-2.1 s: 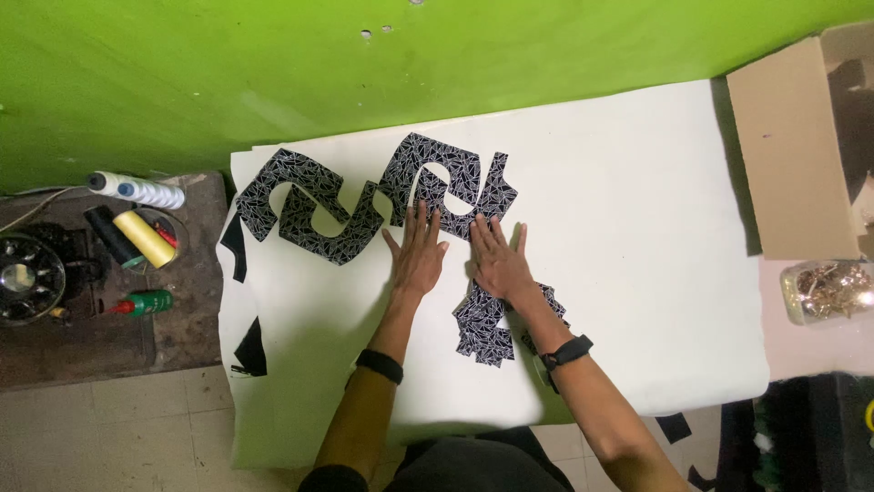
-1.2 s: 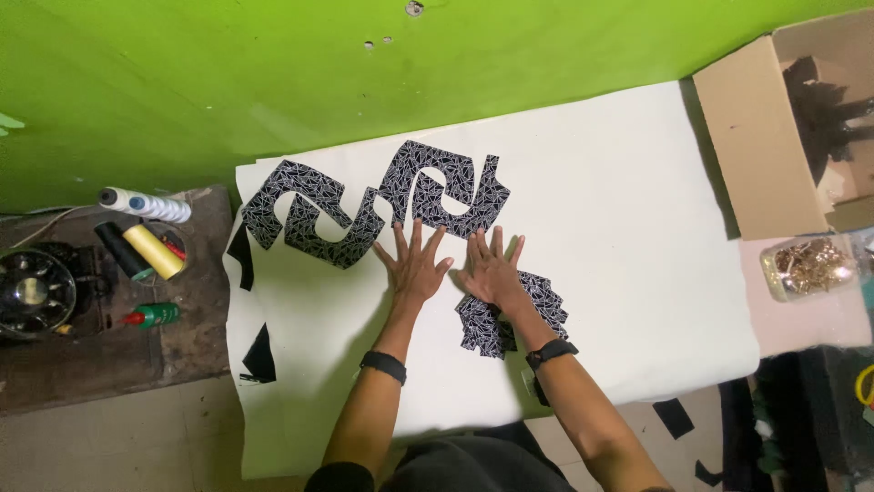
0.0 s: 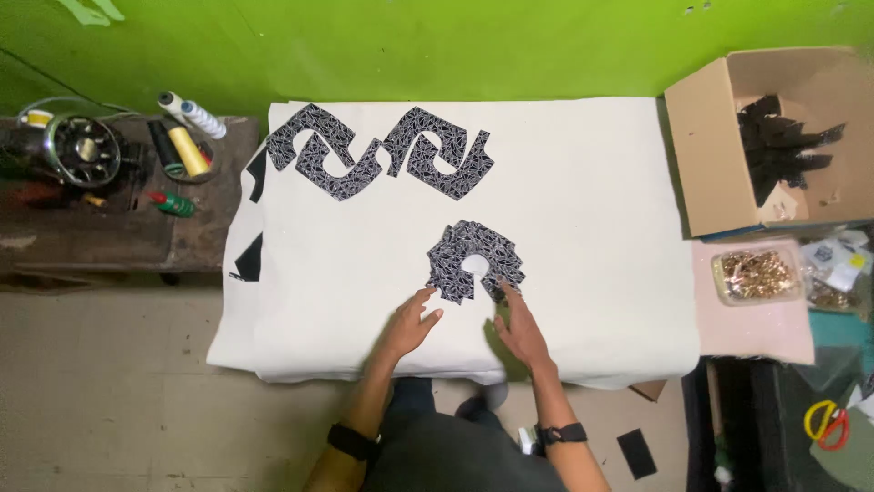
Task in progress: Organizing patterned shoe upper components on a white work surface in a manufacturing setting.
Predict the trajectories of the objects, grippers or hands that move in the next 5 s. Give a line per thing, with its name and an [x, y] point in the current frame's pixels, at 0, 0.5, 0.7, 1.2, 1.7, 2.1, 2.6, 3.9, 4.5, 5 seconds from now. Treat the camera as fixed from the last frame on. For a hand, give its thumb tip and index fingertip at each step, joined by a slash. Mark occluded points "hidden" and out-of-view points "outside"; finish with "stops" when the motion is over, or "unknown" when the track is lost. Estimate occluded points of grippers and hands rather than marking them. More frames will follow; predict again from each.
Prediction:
black patterned U-shaped shoe upper: [479, 241] [479, 241] [479, 241] [467, 252] [467, 250] [475, 242] [480, 239] [525, 219] [482, 235] [468, 234]
left hand: [441, 312]/[431, 290] [497, 346]/[481, 324] [487, 336]/[474, 315] [449, 291]/[440, 272] [437, 277]/[430, 258] [444, 264]/[433, 243] [460, 252]/[453, 240] [501, 233]/[490, 216] [463, 243]/[452, 227] [438, 259]/[433, 232]
right hand: [497, 319]/[505, 283] [524, 342]/[527, 308] [518, 332]/[522, 300] [492, 291]/[499, 265] [489, 278]/[500, 252] [504, 249]/[504, 244] [509, 245]/[518, 225] [557, 224]/[556, 216] [499, 261]/[503, 236] [485, 262]/[493, 242]

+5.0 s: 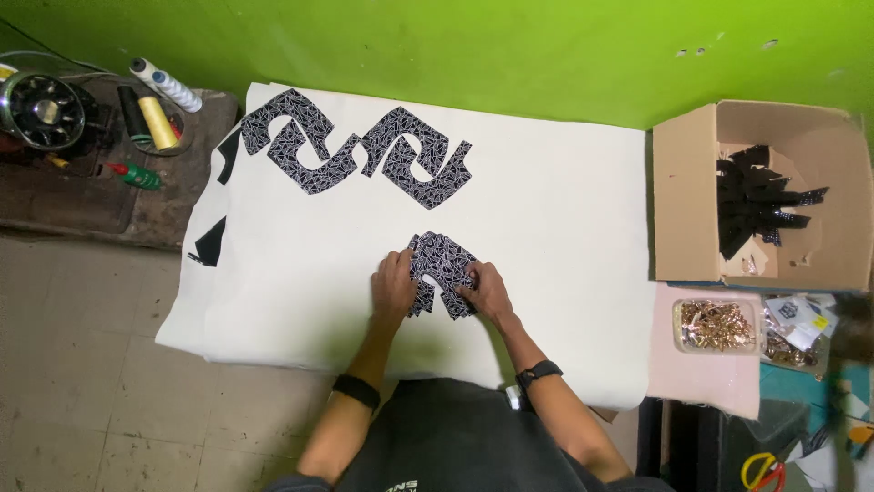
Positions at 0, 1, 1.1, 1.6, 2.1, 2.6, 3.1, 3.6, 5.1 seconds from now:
black patterned U-shaped shoe upper: [445, 260] [507, 230] [516, 228] [517, 170] [517, 126] [516, 120] [513, 122] stops
left hand: [410, 282]/[409, 254] [460, 279]/[441, 255] [460, 277]/[450, 268] [459, 205]/[457, 199] [466, 165]/[460, 152] [467, 157]/[456, 147] [468, 161]/[459, 152] [467, 162]/[459, 155] [461, 179]/[475, 164]
right hand: [458, 291]/[469, 272] [532, 250]/[528, 248] [544, 250]/[538, 247] [543, 204]/[544, 193] [543, 155]/[545, 145] [543, 146]/[544, 139] [542, 146]/[543, 139] [537, 152]/[547, 140] [534, 180]/[529, 167]

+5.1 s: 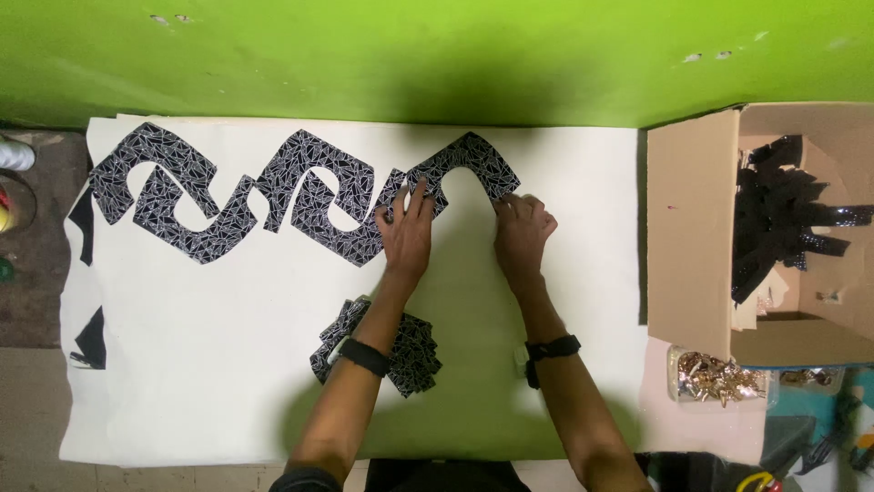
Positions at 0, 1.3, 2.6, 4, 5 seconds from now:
black patterned U-shaped shoe upper: [470, 149] [479, 152] [492, 144] stops
black patterned U-shaped shoe upper: hidden hidden hidden [408, 386] [352, 484]
left hand: [412, 221]/[429, 200] [440, 234]/[450, 207] [472, 204]/[474, 162] [389, 439]/[392, 414] outside/[299, 484]
right hand: [506, 218]/[499, 202] [505, 224]/[513, 195] [472, 205]/[490, 174] [425, 452]/[424, 415] outside/[392, 483]

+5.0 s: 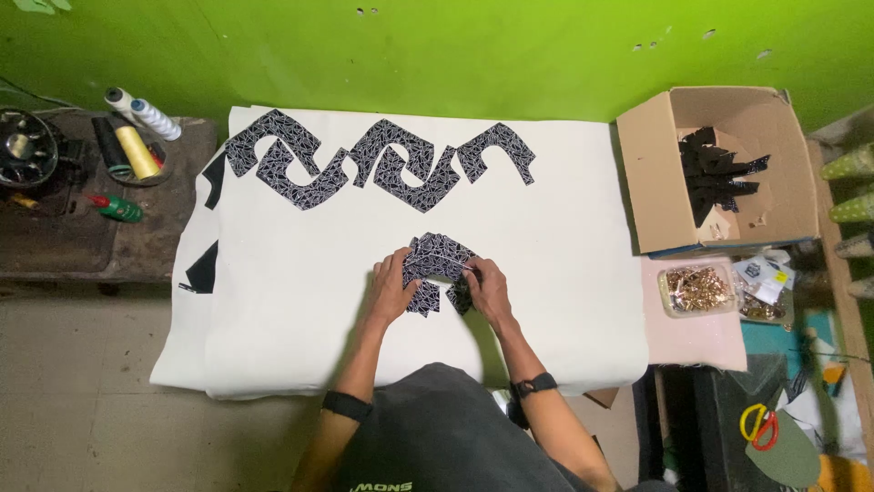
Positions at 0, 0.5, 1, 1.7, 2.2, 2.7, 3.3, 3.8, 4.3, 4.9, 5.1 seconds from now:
black patterned U-shaped shoe upper: [444, 256] [465, 271] [480, 292] [545, 320] [564, 274] [583, 205] [575, 160] [565, 140] stops
left hand: [418, 285]/[407, 249] [458, 268]/[455, 255] [490, 297]/[485, 269] [536, 317]/[530, 305] [557, 263]/[551, 249] [569, 189]/[560, 190] [560, 143]/[556, 139] [549, 116]/[538, 112] [543, 122]/[532, 117] [546, 119]/[537, 111] [548, 121]/[540, 110]
right hand: [467, 271]/[469, 265] [498, 274]/[516, 236] [528, 299]/[538, 284] [599, 305]/[600, 287] [612, 266]/[616, 249] [631, 198]/[631, 191] [621, 153]/[620, 150] [607, 128]/[607, 124] stops

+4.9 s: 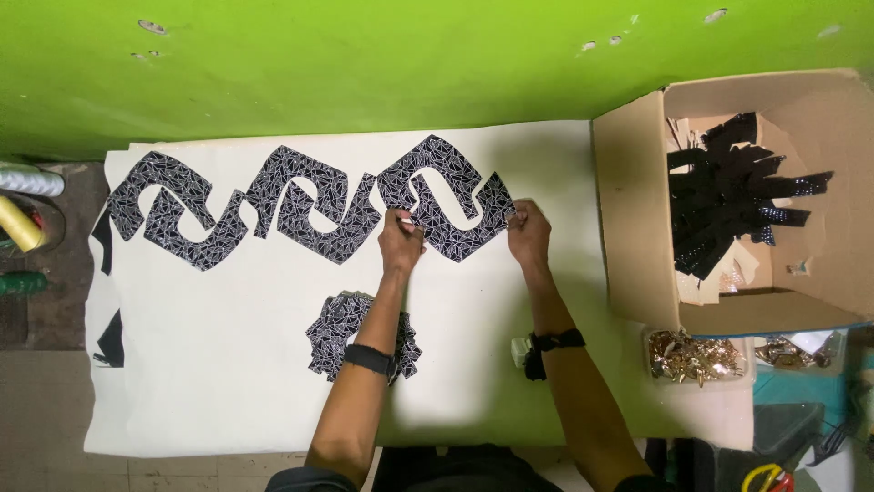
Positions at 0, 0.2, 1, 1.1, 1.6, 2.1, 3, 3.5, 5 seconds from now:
black patterned U-shaped shoe upper: [459, 245] [461, 245] [465, 245] [465, 244] [462, 242] [464, 235] [470, 235] [488, 236] [488, 236]
left hand: [420, 230]/[410, 217] [423, 232]/[412, 215] [427, 236]/[422, 217] [428, 234]/[421, 216] [425, 229]/[420, 213] [456, 240]/[434, 208] [453, 243]/[430, 201] [467, 276]/[453, 241] [456, 284]/[452, 254]
right hand: [510, 217]/[512, 209] [516, 215]/[516, 207] [523, 217]/[525, 204] [523, 216]/[525, 203] [516, 213]/[513, 206] [466, 247]/[499, 200] [465, 257]/[500, 195] [469, 257]/[493, 225] [461, 279]/[477, 247]

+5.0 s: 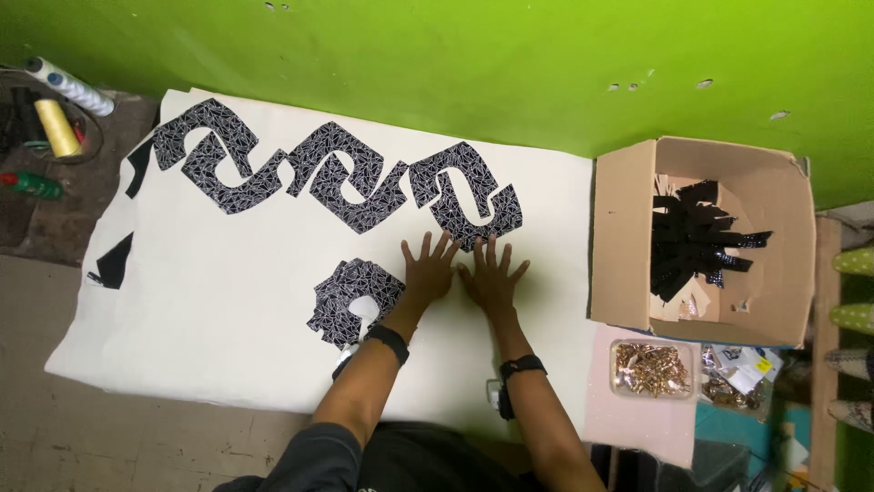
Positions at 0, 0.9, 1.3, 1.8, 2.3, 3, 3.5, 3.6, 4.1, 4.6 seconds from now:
black patterned U-shaped shoe upper: [361, 280] [361, 280] [362, 297] [364, 288] [348, 293] [387, 337] [459, 310] [473, 305] [517, 279] [507, 298]
left hand: [455, 269]/[457, 241] [330, 341]/[317, 320] [316, 337]/[305, 315] [322, 320]/[319, 311] [307, 326]/[304, 318] [327, 344]/[331, 330] [404, 335]/[405, 316] [420, 333]/[420, 313] [475, 316]/[474, 298] [451, 336]/[452, 315]
right hand: [461, 265]/[481, 238] [377, 347]/[404, 317] [376, 351]/[402, 326] [396, 332]/[407, 325] [370, 345]/[390, 339] [402, 381]/[407, 359] [481, 359]/[485, 337] [495, 355]/[499, 333] [545, 324]/[551, 303] [535, 345]/[544, 326]

